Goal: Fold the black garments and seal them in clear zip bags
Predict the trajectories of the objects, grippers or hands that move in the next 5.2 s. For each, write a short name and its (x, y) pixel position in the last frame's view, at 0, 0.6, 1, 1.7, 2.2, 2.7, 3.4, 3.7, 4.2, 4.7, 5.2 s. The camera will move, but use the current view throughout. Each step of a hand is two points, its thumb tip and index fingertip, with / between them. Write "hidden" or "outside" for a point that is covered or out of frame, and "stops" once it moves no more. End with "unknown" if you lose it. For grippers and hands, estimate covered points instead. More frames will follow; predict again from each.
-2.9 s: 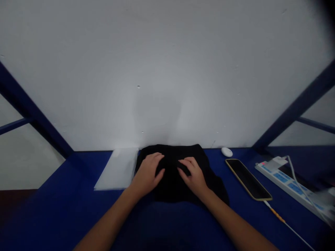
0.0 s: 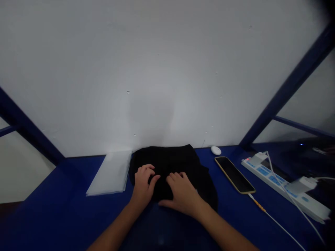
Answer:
black garment: (163, 185) (173, 179) (176, 175) (173, 185) (168, 172) (166, 174) (168, 174) (166, 173) (165, 172) (171, 182) (170, 180)
left hand: (156, 174)/(155, 177) (149, 161)/(147, 164) (147, 147)/(146, 156) (136, 148)/(137, 153) (163, 171)/(162, 161) (149, 182)/(152, 180) (149, 159)/(150, 158) (142, 151)/(142, 151) (158, 161)/(158, 154) (162, 174)/(158, 163) (159, 168)/(155, 156)
right hand: (161, 196)/(166, 183) (202, 160)/(197, 160) (200, 155)/(202, 158) (211, 146)/(207, 146) (175, 159)/(172, 155) (187, 188)/(184, 181) (186, 163)/(185, 156) (184, 150)/(181, 149) (167, 160)/(169, 153) (177, 161)/(181, 153) (177, 160)/(181, 150)

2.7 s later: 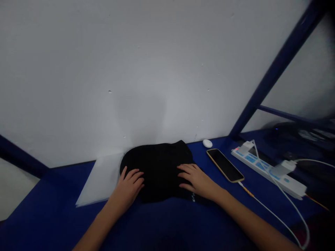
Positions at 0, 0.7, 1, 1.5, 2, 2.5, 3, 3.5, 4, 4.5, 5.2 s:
black garment: (160, 174) (161, 174) (160, 172) (159, 172) (166, 180) (165, 179) (165, 177) (166, 176) (167, 175) (164, 175) (165, 183)
left hand: (143, 184)/(146, 182) (140, 161)/(142, 160) (134, 153)/(134, 153) (151, 161)/(151, 154) (156, 174)/(152, 163) (153, 168)/(148, 157) (152, 167)/(149, 157) (152, 166)/(149, 157) (150, 166)/(150, 160) (141, 164)/(138, 152) (128, 174)/(134, 169)
right hand: (181, 186)/(178, 179) (179, 161)/(178, 154) (177, 147)/(174, 146) (161, 159)/(162, 152) (170, 159)/(174, 150) (171, 158)/(175, 147) (171, 156)/(174, 146) (173, 155)/(176, 146) (178, 151)/(184, 143) (183, 152)/(182, 149) (198, 162)/(196, 162)

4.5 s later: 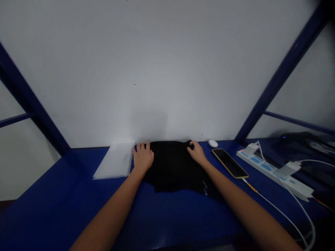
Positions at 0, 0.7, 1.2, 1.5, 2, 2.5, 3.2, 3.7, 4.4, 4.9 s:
black garment: (170, 165) (173, 164) (173, 168) (171, 167) (150, 174) (159, 178) (169, 170) (167, 175) (161, 171) (164, 173)
left hand: (151, 150)/(148, 140) (142, 153)/(146, 150) (153, 163)/(152, 156) (149, 159)/(148, 163) (150, 161)/(149, 158) (147, 158)/(161, 165) (157, 187)/(170, 173) (160, 173)/(161, 168) (153, 174)/(160, 162) (158, 174)/(161, 165)
right hand: (189, 146)/(188, 145) (204, 150)/(202, 150) (194, 164)/(194, 157) (196, 152)/(196, 151) (144, 187)/(146, 167) (155, 181)/(152, 178) (174, 156)/(171, 149) (177, 179)/(169, 165) (165, 176)/(161, 163) (168, 169)/(165, 164)

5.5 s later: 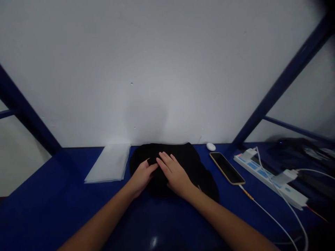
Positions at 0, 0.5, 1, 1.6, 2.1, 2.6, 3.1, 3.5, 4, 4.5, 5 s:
black garment: (160, 172) (175, 165) (174, 165) (189, 147) (160, 177) (163, 181) (164, 177) (163, 175) (162, 168) (164, 167) (163, 166)
clear zip bag: (109, 163) (109, 163) (110, 162) (156, 159) (158, 153) (157, 150) (158, 155) stops
left hand: (161, 163)/(164, 159) (129, 159)/(123, 159) (123, 158)/(118, 164) (155, 169)/(156, 172) (153, 167)/(156, 166) (158, 172)/(164, 168) (160, 172)/(160, 173) (158, 170)/(159, 171) (148, 168)/(154, 163) (161, 179)/(167, 169) (154, 170)/(159, 165)
right hand: (168, 176)/(156, 159) (183, 166)/(169, 154) (174, 168)/(168, 156) (193, 154)/(189, 141) (166, 181)/(154, 176) (171, 173)/(162, 168) (169, 167)/(165, 164) (164, 170)/(163, 167) (175, 165)/(173, 162) (176, 166)/(173, 166) (175, 169)/(173, 168)

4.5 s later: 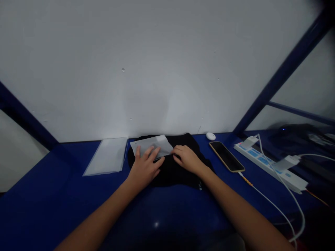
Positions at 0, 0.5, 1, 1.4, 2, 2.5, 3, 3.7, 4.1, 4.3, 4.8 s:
black garment: (162, 158) (161, 156) (161, 156) (161, 154) (161, 153) (163, 152) (165, 152) (163, 147) (164, 147) (164, 146) (166, 152)
clear zip bag: (152, 147) (154, 147) (158, 148) (158, 147) (158, 148) (162, 149) (163, 150) (162, 146) (163, 146) (163, 146) (166, 151)
left hand: (159, 169)/(165, 159) (151, 161)/(157, 156) (156, 166)/(162, 157) (157, 160)/(159, 157) (161, 164)/(163, 161) (164, 155)/(166, 152) (163, 153)/(165, 152) (156, 158)/(160, 155) (152, 156)/(156, 151) (148, 155)/(155, 152) (129, 139)/(128, 138)
right hand: (174, 156)/(171, 156) (173, 158)/(171, 158) (172, 161)/(172, 161) (172, 156)/(171, 159) (172, 159)/(172, 161) (171, 165)/(170, 165) (177, 162)/(175, 162) (179, 154)/(178, 155) (180, 151)/(174, 150) (180, 152)/(173, 147) (172, 155)/(160, 148)

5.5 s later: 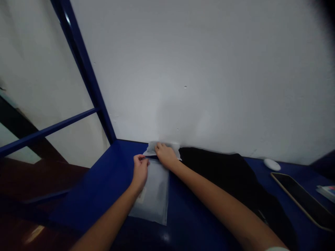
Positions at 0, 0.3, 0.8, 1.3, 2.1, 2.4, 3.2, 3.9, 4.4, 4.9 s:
black garment: (222, 181) (222, 181) (222, 181) (222, 181) (222, 181) (222, 181) (222, 181) (223, 179) (237, 189) (241, 188)
stack of clear zip bags: (152, 192) (150, 192) (151, 193) (150, 202) (153, 201) (156, 196) (159, 195) stops
left hand: (145, 158)/(146, 155) (146, 158)/(145, 151) (162, 164)/(165, 154) (164, 175)/(164, 168) (163, 162)/(158, 168) (171, 158)/(171, 155) (175, 160)/(176, 159) (193, 147)/(194, 146) (201, 187)/(194, 187) (202, 166)/(196, 168)
right hand: (159, 151)/(156, 150) (155, 152)/(153, 152) (179, 177)/(181, 158) (183, 177)/(182, 162) (183, 177)/(182, 162) (183, 177)/(182, 162) (220, 175)/(215, 166) (235, 153)/(233, 153) (262, 210)/(256, 203) (268, 176)/(268, 172)

